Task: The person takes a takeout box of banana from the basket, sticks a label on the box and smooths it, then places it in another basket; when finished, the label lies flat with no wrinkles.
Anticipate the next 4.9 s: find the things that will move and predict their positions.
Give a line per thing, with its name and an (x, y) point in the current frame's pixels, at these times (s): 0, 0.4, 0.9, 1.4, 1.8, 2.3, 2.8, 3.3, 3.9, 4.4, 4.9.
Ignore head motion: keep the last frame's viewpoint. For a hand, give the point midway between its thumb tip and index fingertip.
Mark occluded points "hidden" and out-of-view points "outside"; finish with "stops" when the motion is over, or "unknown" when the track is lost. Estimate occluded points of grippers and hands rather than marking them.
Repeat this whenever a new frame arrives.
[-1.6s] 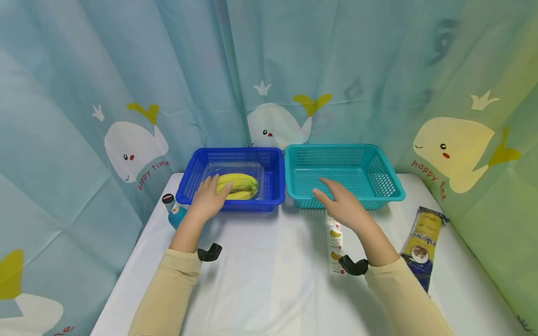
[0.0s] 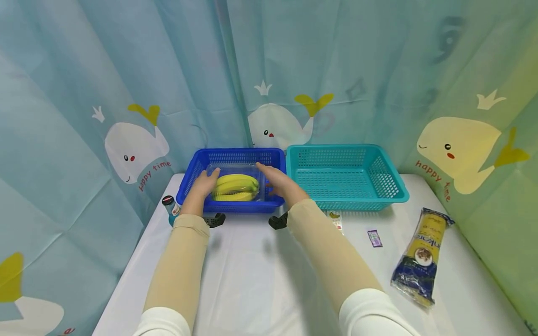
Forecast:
clear plastic box of bananas: (235, 186) (235, 185) (236, 185) (236, 182) (241, 175) (251, 176) (263, 183) (274, 206) (283, 232) (284, 243) (283, 244)
right hand: (270, 165) (268, 166) (267, 167) (269, 163) (276, 155) (292, 156) (308, 161) (320, 180) (328, 204) (326, 215) (323, 217)

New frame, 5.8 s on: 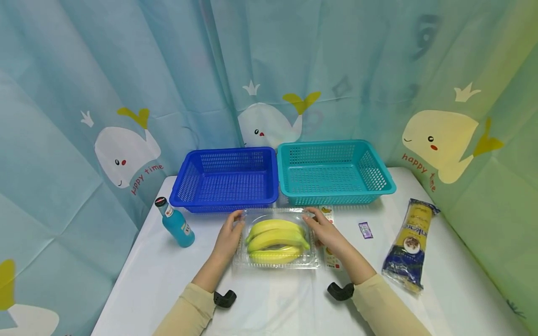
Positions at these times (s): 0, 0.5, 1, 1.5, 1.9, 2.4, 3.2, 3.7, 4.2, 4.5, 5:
left hand: (253, 215) (261, 222) (315, 252) (352, 304) (351, 299) (346, 299) unknown
right hand: (313, 212) (321, 210) (332, 210) (336, 221) (338, 233) (338, 239) (337, 241) (337, 239) (337, 240) (338, 237) (340, 230)

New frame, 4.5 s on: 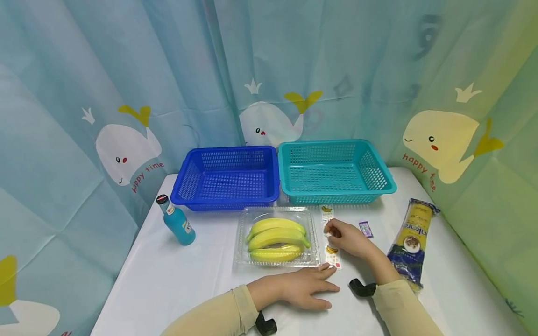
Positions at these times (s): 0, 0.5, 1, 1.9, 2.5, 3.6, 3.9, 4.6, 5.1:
white banana label sticker: (330, 232) (330, 229) (332, 226) (332, 220) (331, 220) (332, 211) (325, 208) (296, 212) (281, 220)
right hand: (338, 236) (340, 230) (346, 222) (348, 216) (346, 219) (340, 208) (331, 203) (303, 210) (289, 220)

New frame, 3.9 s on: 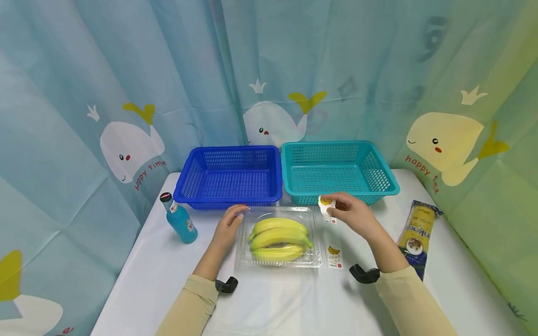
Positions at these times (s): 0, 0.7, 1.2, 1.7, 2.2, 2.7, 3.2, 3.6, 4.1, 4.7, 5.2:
white banana label sticker: (328, 208) (299, 212) (284, 219) (281, 224) stops
right hand: (334, 204) (306, 210) (291, 220) (287, 225) (286, 227) (286, 228) (285, 229) (288, 228) (295, 229) (294, 231) (291, 227)

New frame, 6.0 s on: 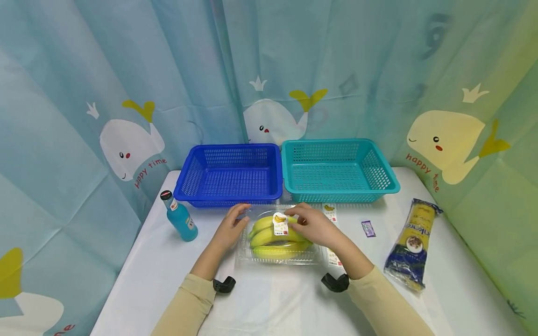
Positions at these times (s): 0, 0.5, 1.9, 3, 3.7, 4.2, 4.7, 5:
clear plastic box of bananas: (280, 236) (280, 236) (280, 236) (292, 218) (309, 192) (318, 176) (324, 166) (328, 166)
white banana label sticker: (281, 224) (281, 224) (280, 224) (293, 206) (309, 180) (317, 165) (324, 153) (328, 152)
left hand: (259, 211) (257, 211) (256, 214) (263, 195) (277, 172) (284, 162) (293, 152) (301, 152)
right hand: (297, 220) (321, 211) (322, 211) (338, 189) (359, 172) (370, 161) (377, 151) (379, 149)

